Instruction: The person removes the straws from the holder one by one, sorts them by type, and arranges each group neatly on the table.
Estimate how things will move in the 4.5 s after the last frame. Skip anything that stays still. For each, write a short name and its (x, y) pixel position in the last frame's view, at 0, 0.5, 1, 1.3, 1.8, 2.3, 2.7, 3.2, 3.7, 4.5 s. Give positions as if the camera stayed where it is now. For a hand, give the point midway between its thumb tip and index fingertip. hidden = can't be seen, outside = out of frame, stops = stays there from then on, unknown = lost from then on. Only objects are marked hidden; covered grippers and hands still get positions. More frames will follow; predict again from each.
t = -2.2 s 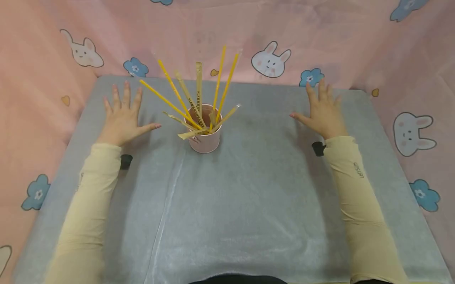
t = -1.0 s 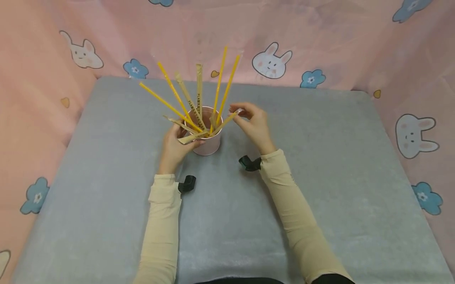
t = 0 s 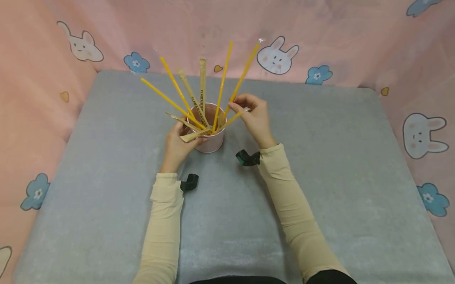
yellow straw in clear wrapper: (237, 88) (252, 87) (276, 85) (289, 84) (287, 96) (271, 111) (256, 124) (248, 134) (246, 139) (245, 140)
right hand: (236, 104) (251, 94) (280, 86) (289, 85) (288, 99) (274, 111) (261, 124) (254, 134) (251, 137) (251, 138)

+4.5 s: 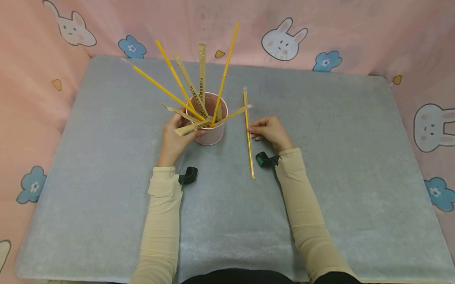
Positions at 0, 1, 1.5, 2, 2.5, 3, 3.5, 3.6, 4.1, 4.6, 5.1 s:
right hand: (254, 130) (255, 129) (257, 128) (257, 126) (257, 124) (261, 116) (238, 118) (236, 119) (228, 123) (222, 126) (226, 124)

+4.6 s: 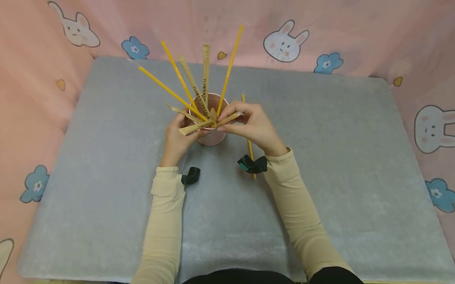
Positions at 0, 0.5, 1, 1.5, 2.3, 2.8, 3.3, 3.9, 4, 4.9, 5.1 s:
yellow straw in clear wrapper: (224, 121) (227, 120) (236, 114) (254, 105) (279, 99) (297, 99) (301, 100) (290, 108) (288, 108) (268, 120) (265, 121)
right hand: (225, 126) (229, 124) (240, 117) (256, 107) (284, 97) (302, 96) (307, 97) (294, 104) (293, 104) (272, 113) (269, 114)

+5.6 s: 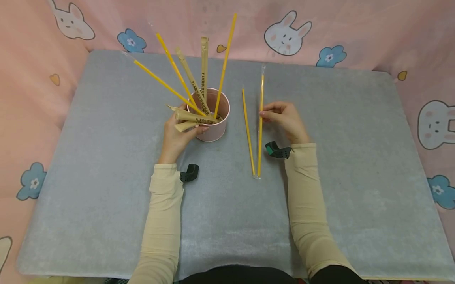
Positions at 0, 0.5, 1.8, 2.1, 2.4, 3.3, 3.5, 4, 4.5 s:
yellow straw in clear wrapper: (261, 123) (257, 129) (254, 132) stops
right hand: (266, 114) (262, 118) (258, 120) (259, 120) (258, 120) (258, 120) (259, 120) (260, 119) (260, 115)

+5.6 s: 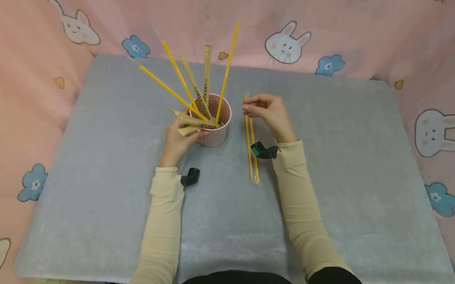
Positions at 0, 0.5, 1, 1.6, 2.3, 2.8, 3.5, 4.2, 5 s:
yellow straw in clear wrapper: (226, 74) (226, 74) (226, 76) (226, 77) (230, 76) (239, 74) (250, 76) (272, 78) (300, 93)
right hand: (251, 106) (233, 96) (227, 94) (228, 93) (231, 90) (238, 88) (249, 83) (270, 81) (295, 98)

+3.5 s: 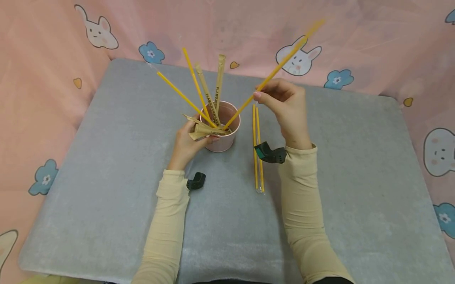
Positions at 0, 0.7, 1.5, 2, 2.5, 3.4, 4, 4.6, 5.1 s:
yellow straw in clear wrapper: (262, 86) (284, 89) (311, 105) (311, 115) (298, 126) (278, 134) (271, 139) (267, 142) (264, 144)
right hand: (261, 93) (282, 93) (306, 110) (308, 122) (300, 132) (282, 136) (275, 139) (272, 142) (270, 144)

